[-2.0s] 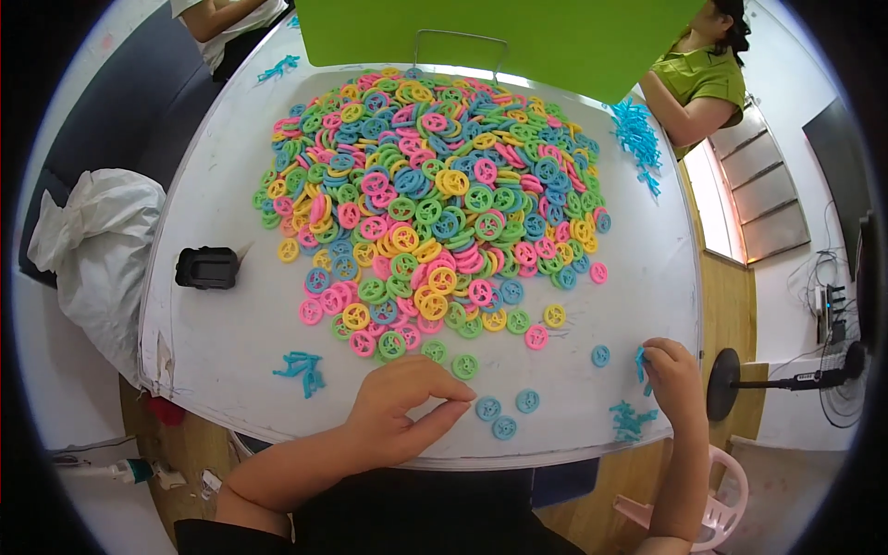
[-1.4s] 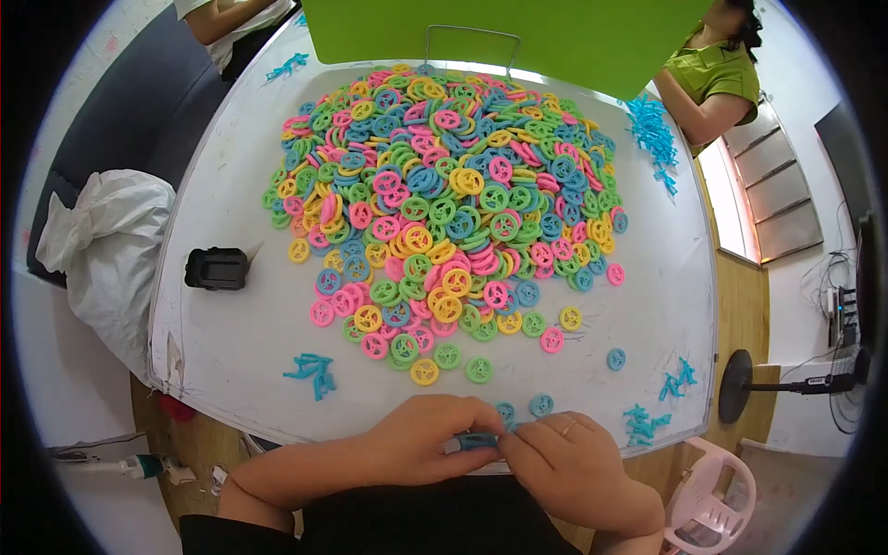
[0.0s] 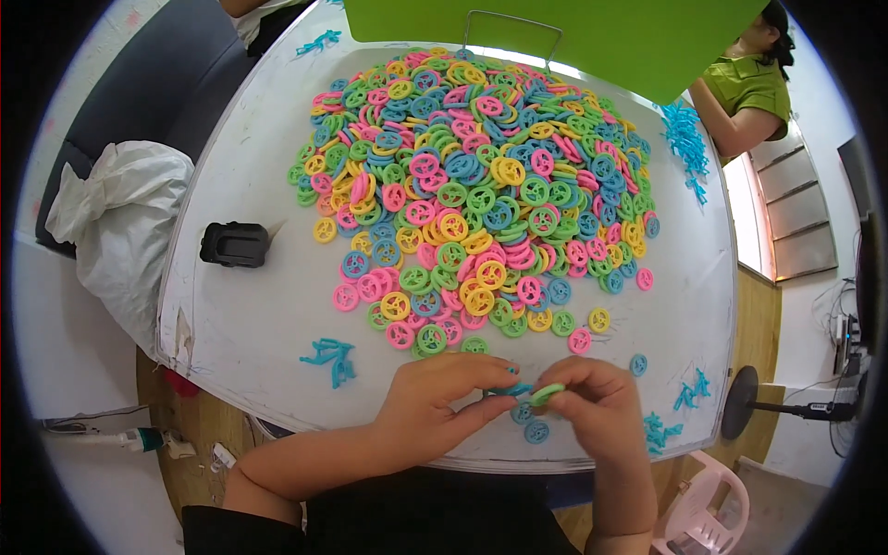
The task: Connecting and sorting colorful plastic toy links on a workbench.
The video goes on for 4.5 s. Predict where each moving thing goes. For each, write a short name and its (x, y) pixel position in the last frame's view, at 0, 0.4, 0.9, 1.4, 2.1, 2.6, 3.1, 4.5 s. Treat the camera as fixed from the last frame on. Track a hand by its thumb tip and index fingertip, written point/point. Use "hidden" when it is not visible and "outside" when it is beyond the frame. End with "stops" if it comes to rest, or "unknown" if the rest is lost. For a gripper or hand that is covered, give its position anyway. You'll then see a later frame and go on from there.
teal plastic toy frame: (509, 391) (512, 388) (513, 404) (505, 404) (532, 454) (518, 446) (505, 403) (516, 408)
green plastic wheel: (547, 395) (537, 393) (535, 396) (529, 403) (539, 431) (528, 440) (518, 425) (513, 419)
green plastic wheel: (475, 348) (475, 348) (475, 348) (475, 348) (475, 348) (490, 362) (546, 384) (535, 395)
left hand: (504, 406)/(511, 380) (503, 405)/(508, 386) (508, 415)/(516, 383) (511, 419)/(508, 379) (506, 456)/(527, 452) (513, 450)/(537, 434) (502, 399)/(512, 380) (508, 413)/(509, 401)
right hand: (549, 396)/(550, 376) (539, 385)/(544, 388) (535, 402)/(539, 376) (531, 422)/(527, 383) (552, 414)/(532, 392) (507, 389)/(495, 357) (554, 392)/(552, 386) (530, 400)/(536, 368)

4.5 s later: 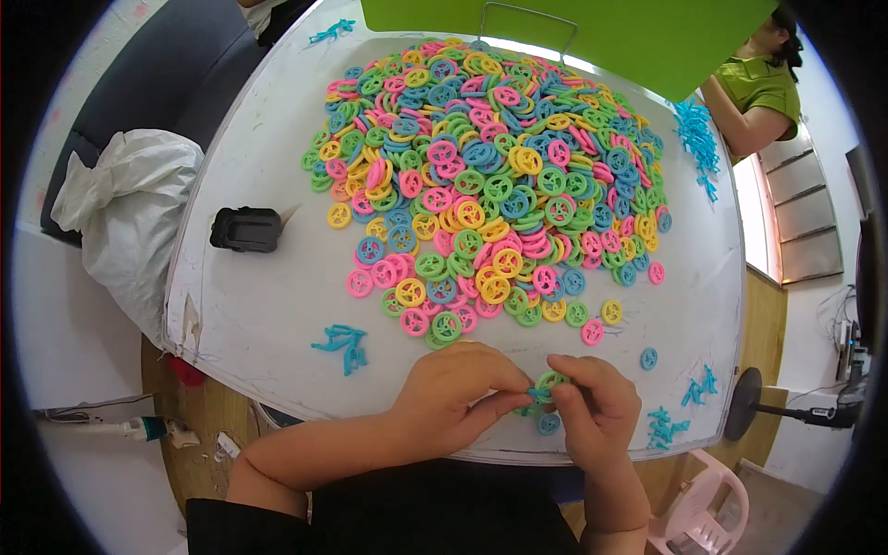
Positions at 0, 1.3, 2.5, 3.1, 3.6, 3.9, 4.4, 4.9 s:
teal plastic toy frame: (536, 395) (599, 517) hidden hidden hidden hidden hidden hidden
teal plastic toy frame: (692, 393) (692, 393) (696, 395) (569, 424) (539, 397) (525, 379) (528, 372) (517, 381)
green plastic wheel: (529, 408) (591, 498) hidden hidden hidden hidden hidden hidden
green plastic wheel: (576, 314) (576, 314) (576, 314) (576, 314) (576, 314) (576, 311) (549, 378) (549, 371)
left hand: (522, 403)/(523, 390) (511, 435)/(521, 408) (496, 395)/(511, 390) (532, 445)/(551, 416) (523, 413)/(533, 390) (519, 396)/(524, 369) (514, 388)/(526, 365) (514, 394)/(526, 378)
right hand: (544, 390)/(552, 358) (627, 510)/(619, 500) (700, 415)/(705, 405) (578, 454)/(567, 430) (581, 341)/(586, 312) (586, 328)/(584, 308) (556, 378)/(559, 374) (562, 371)/(560, 375)

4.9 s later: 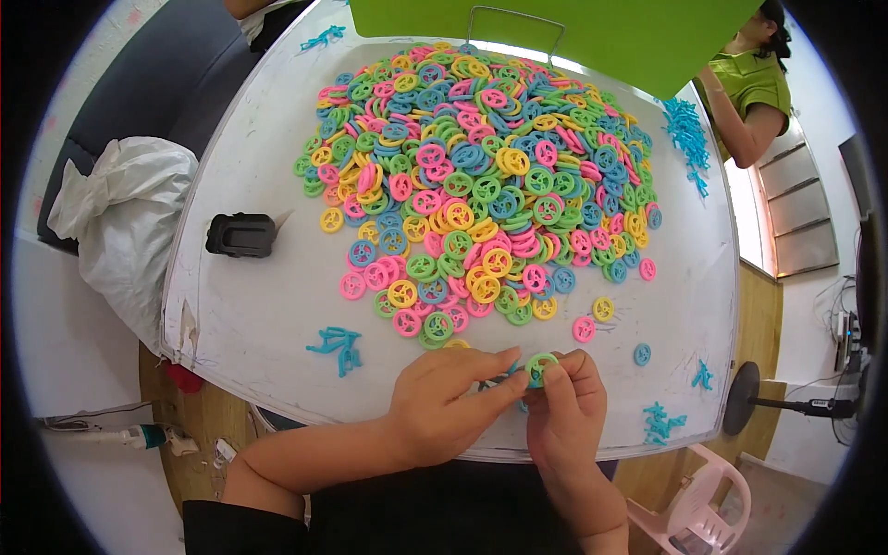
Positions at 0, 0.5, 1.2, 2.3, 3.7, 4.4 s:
teal plastic toy frame: (508, 377) (518, 390) (528, 390) (511, 402) (527, 383) (526, 391)
green plastic wheel: (541, 369) (538, 385) (542, 392) (513, 417) (526, 399) (514, 407)
green plastic wheel: (519, 314) (519, 314) (519, 314) (520, 320) (541, 364) (535, 390)
left hand: (508, 392)/(518, 376) (516, 401)/(527, 364) (523, 406)/(519, 388) (505, 393)/(527, 364) (511, 391)/(515, 377) (513, 402)/(511, 386)
right hand: (555, 369)/(553, 373) (542, 395)/(547, 366) (549, 393)/(539, 372) (534, 363)/(529, 336) (543, 368)/(542, 349) (531, 406)/(533, 368)

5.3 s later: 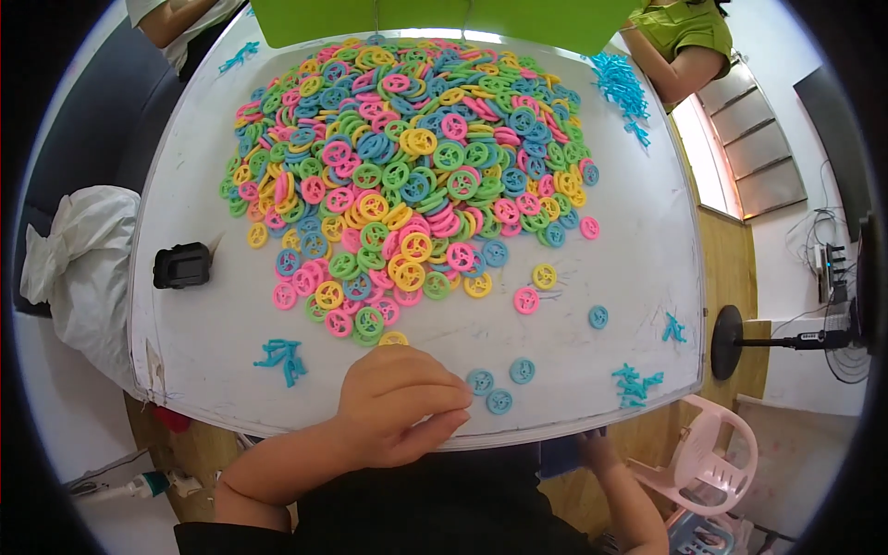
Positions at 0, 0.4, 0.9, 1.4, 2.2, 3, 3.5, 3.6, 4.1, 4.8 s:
teal plastic toy frame: (673, 329) (673, 329) (638, 319) (475, 397) (468, 377) (452, 358) (458, 362) (461, 364) (452, 377) (490, 388)
yellow plastic wheel: (477, 284) (477, 284) (477, 284) (477, 284) (479, 312) (479, 359) (481, 356) (484, 359) (478, 370) (516, 367)
left hand: (455, 405)/(464, 398) (444, 397)/(452, 389) (469, 410)/(469, 393) (471, 410)/(474, 386) (475, 408)/(480, 387) (455, 380)/(452, 350) (454, 378)/(454, 360) (457, 383)/(458, 363) (469, 395)/(457, 346) (478, 431)/(486, 406)
right hand: (580, 440)/(578, 432) (672, 395)/(672, 390) (644, 345)/(648, 337) (501, 401)/(491, 388) (485, 334)/(492, 314) (486, 351)/(481, 345) (482, 346)/(484, 346) (484, 350)/(485, 347) (483, 388)/(472, 347) (525, 365)/(501, 347)

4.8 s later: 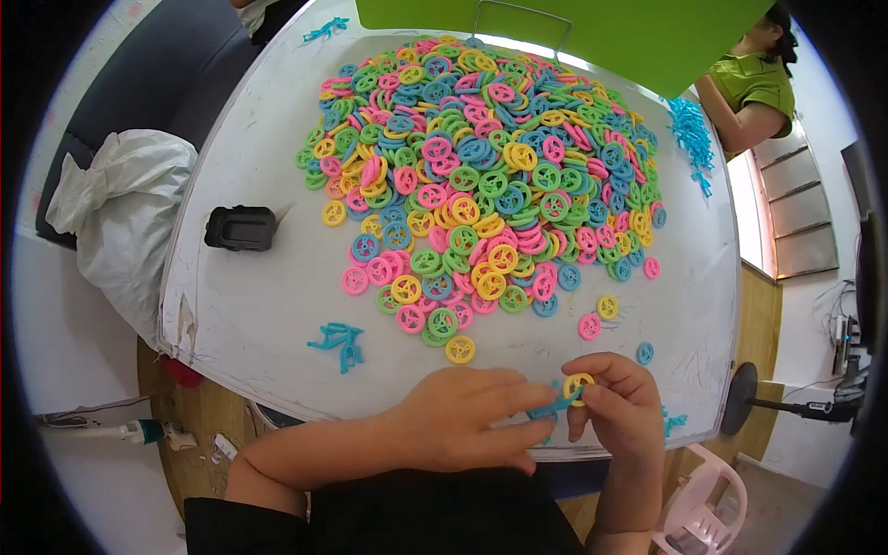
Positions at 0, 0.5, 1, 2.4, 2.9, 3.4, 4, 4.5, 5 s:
teal plastic toy frame: (555, 404) (540, 409) (529, 394) (533, 392) (523, 395) (608, 479) hidden hidden hidden
yellow plastic wheel: (579, 387) (559, 397) (538, 406) (521, 409) (512, 413) (602, 445) hidden hidden hidden
yellow plastic wheel: hidden hidden (516, 308) (548, 382) (544, 383) hidden hidden hidden hidden
blue plastic wheel: (645, 352) (645, 352) (645, 352) (645, 352) (645, 352) (645, 352) (645, 352) (648, 354) (586, 389)
left hand: (528, 444)/(546, 420) (528, 418)/(542, 398) (523, 404)/(532, 386) (517, 396)/(517, 381) (516, 393)/(515, 380) (528, 471)/(535, 418) (513, 410)/(516, 404) (479, 370)/(484, 360) unknown
right hand: (582, 387)/(563, 366) (558, 300)/(549, 277) (531, 315)/(526, 298) (541, 398)/(550, 361) (532, 399)/(543, 365) (631, 482)/(623, 470) (568, 467)/(570, 452) (654, 377)/(660, 346) (585, 407)/(596, 365)

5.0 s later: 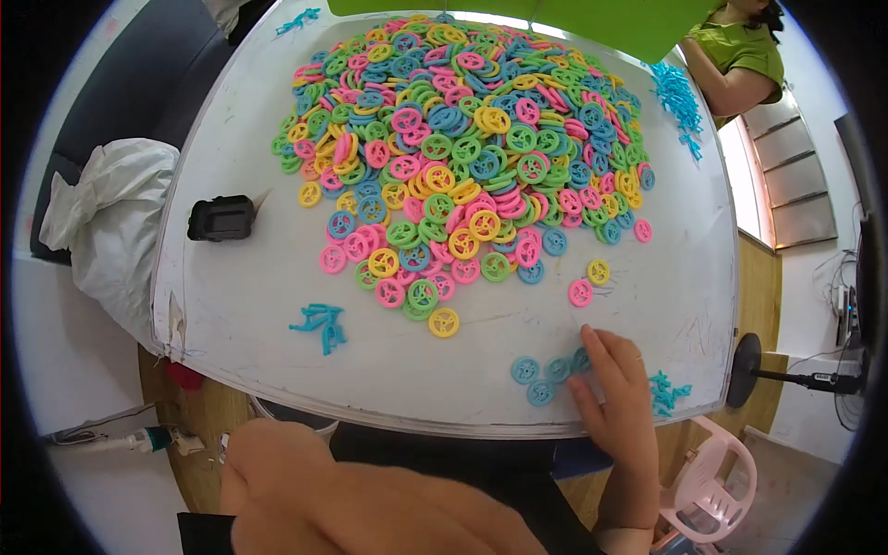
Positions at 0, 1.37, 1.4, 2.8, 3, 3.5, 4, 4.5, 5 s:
bunch of small teal parts: (667, 394) (667, 394) (667, 394) (670, 389) (677, 386) (680, 384) (696, 381) (696, 381) hidden
right hand: (582, 379)/(591, 334) (658, 329)/(662, 315) (663, 328)/(668, 314) (647, 398)/(667, 373) (658, 382)/(670, 370) (671, 378)/(680, 362) (608, 323)/(605, 301) (681, 80)/(691, 70) (652, 76)/(655, 69)

